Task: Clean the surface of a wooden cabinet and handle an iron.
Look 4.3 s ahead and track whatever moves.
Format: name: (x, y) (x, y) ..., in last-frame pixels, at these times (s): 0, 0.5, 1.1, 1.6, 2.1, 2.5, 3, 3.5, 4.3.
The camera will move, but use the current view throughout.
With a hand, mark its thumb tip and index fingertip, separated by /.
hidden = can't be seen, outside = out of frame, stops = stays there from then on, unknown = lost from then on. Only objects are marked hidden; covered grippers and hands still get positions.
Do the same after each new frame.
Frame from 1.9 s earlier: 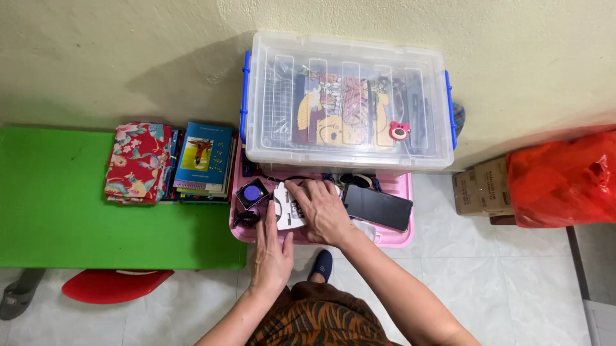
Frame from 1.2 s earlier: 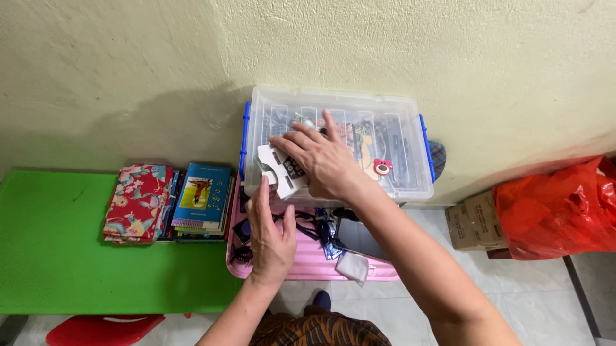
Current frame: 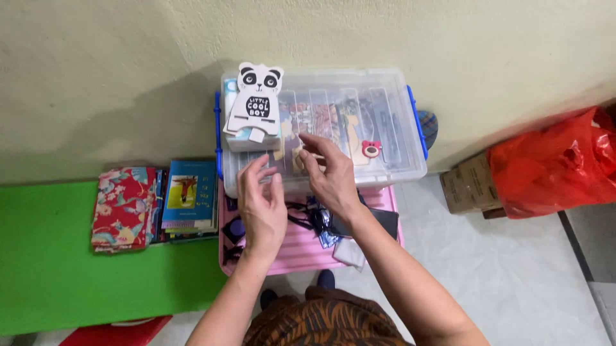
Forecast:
panda-shaped wooden phone stand: (257, 99) (264, 99) (329, 131) (432, 105) (402, 131) (384, 139) (376, 158) (352, 160) (343, 174)
notched wooden stand base: hidden hidden hidden (353, 172) (369, 184) (354, 188) (312, 165) (320, 189) (350, 219)
left hand: (278, 178)/(264, 157) (286, 133)/(250, 98) (319, 162)/(303, 138) (347, 182)/(341, 153) (359, 184)/(355, 155) (344, 184)/(347, 161) (303, 171)/(303, 149) (305, 163)/(334, 159) (339, 202)/(335, 180)
right hand: (303, 151)/(303, 133) (307, 146)/(306, 137) (326, 152)/(328, 143) (414, 133)/(420, 116) (396, 151)/(395, 130) (383, 158)/(383, 137) (377, 179)/(373, 164) (361, 177)/(354, 165) (354, 187)/(351, 178)

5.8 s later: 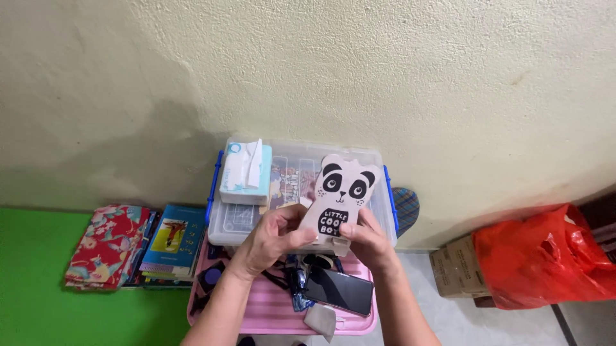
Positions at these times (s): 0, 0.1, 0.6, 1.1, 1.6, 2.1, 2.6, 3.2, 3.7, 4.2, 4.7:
panda-shaped wooden phone stand: (339, 202) (343, 192) (331, 178) (308, 168) (290, 148) stops
notched wooden stand base: (332, 242) (323, 226) (309, 185) (295, 179) (283, 174) (291, 173) stops
white folded face mask: (321, 320) (321, 320) (321, 320) (321, 320) (321, 320) (321, 320) hidden hidden hidden (274, 305) (274, 298)
left hand: (311, 235)/(318, 228) (317, 221)/(327, 200) (301, 198)/(305, 187) (307, 206)/(285, 171) (300, 210)/(293, 181) (351, 275)/(358, 263) (322, 313)/(334, 280) (294, 285)/(289, 264) (293, 277)/(285, 262) (287, 303)/(269, 281) (260, 289)/(259, 274)
right hand: (348, 226)/(330, 202) (345, 215)/(331, 200) (325, 197)/(328, 187) (307, 177)/(317, 151) (294, 169)/(307, 142) (366, 240)/(364, 230) (362, 320)/(349, 273) (361, 325)/(348, 276) (341, 278)/(343, 267) (335, 272)/(338, 266) (280, 325)/(277, 311)

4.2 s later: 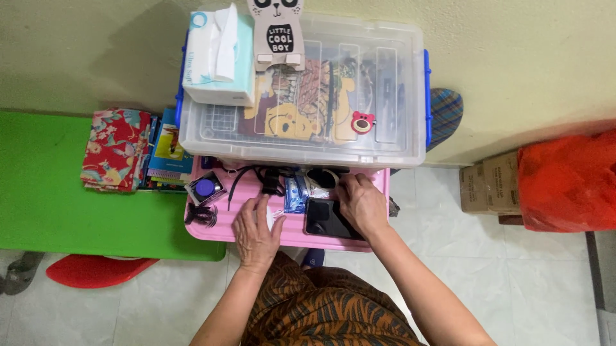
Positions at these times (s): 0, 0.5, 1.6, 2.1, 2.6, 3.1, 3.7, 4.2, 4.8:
white folded face mask: (272, 218) (271, 212) (257, 204) (264, 209) stops
square bottle with purple cap: (205, 188) (205, 188) (243, 176) stops
black claw hair clip: (201, 214) (201, 214) hidden (215, 211) (246, 217) (301, 132) stops
black and cream scrunchie: (322, 178) (322, 178) (322, 178) (322, 178) (322, 178) (322, 178) (322, 178) (331, 180) (342, 182)
left hand: (285, 218)/(264, 196) (253, 203)/(250, 189) (236, 191)/(220, 164) (215, 215)/(207, 195) (233, 223)/(233, 198) (282, 179)/(281, 144) (301, 208)/(307, 193) (293, 209)/(303, 191) (310, 187)/(309, 166)
right hand: (339, 189)/(343, 183) (274, 240)/(271, 227) (249, 204)/(254, 182) (215, 222)/(219, 203) (240, 229)/(247, 209) (301, 144)/(322, 119) (338, 197)/(349, 187) (346, 184)/(347, 179) (362, 190)/(363, 184)

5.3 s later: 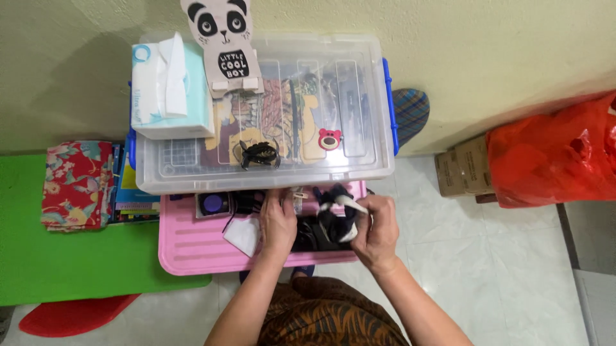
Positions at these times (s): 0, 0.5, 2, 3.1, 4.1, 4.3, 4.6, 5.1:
black and cream scrunchie: (338, 213) (359, 148) (346, 142) stops
blue pen: hidden hidden (294, 194) (281, 207) (325, 115) (323, 120) stops
left hand: (288, 194)/(283, 182) (338, 190)/(337, 167) (278, 205)/(282, 193) (276, 223)/(269, 212) (324, 137)/(320, 110) (311, 157)/(318, 139) (246, 235)/(241, 222) (232, 259)/(221, 229)
right hand: (362, 204)/(361, 202) (390, 142)/(394, 128) (333, 258)/(332, 211) (332, 228)/(329, 222) (382, 180)/(381, 169) (347, 214)/(340, 203) (286, 235)/(288, 223) (251, 228)/(257, 212)

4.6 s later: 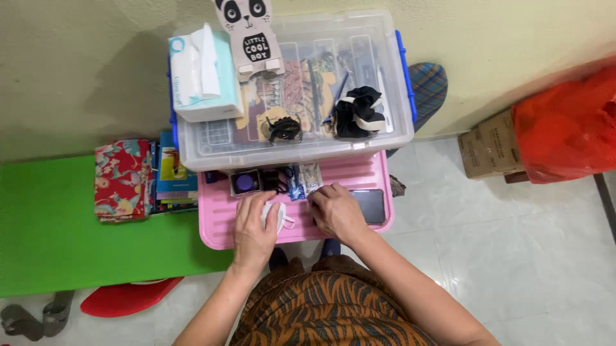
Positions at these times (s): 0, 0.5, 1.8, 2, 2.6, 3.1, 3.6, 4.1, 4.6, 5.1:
white folded face mask: (274, 215) (260, 216) (260, 211) (265, 217) (273, 224) (288, 254) hidden hidden hidden hidden
left hand: (276, 206)/(270, 195) (263, 234)/(251, 207) (241, 218)/(251, 208) (236, 217)/(239, 206) (272, 240)/(271, 212) (353, 307)/(378, 285) outside outside outside outside
right hand: (311, 208)/(312, 196) (279, 204)/(283, 190) (267, 213)/(270, 204) (271, 220)/(283, 205) (281, 238)/(286, 215) (371, 315)/(394, 289) outside outside outside outside

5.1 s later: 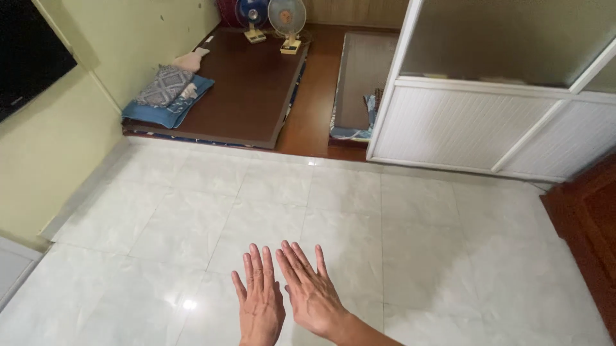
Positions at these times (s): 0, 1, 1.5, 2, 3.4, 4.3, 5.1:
left hand: (275, 285)/(263, 251) (255, 154)/(250, 126) (273, 108)/(269, 84) (287, 71)/(283, 58) (294, 32)/(291, 20) outside outside
right hand: (287, 285)/(278, 250) (265, 157)/(263, 129) (282, 112)/(282, 90) (289, 79)/(292, 67) (296, 37)/(299, 25) outside outside

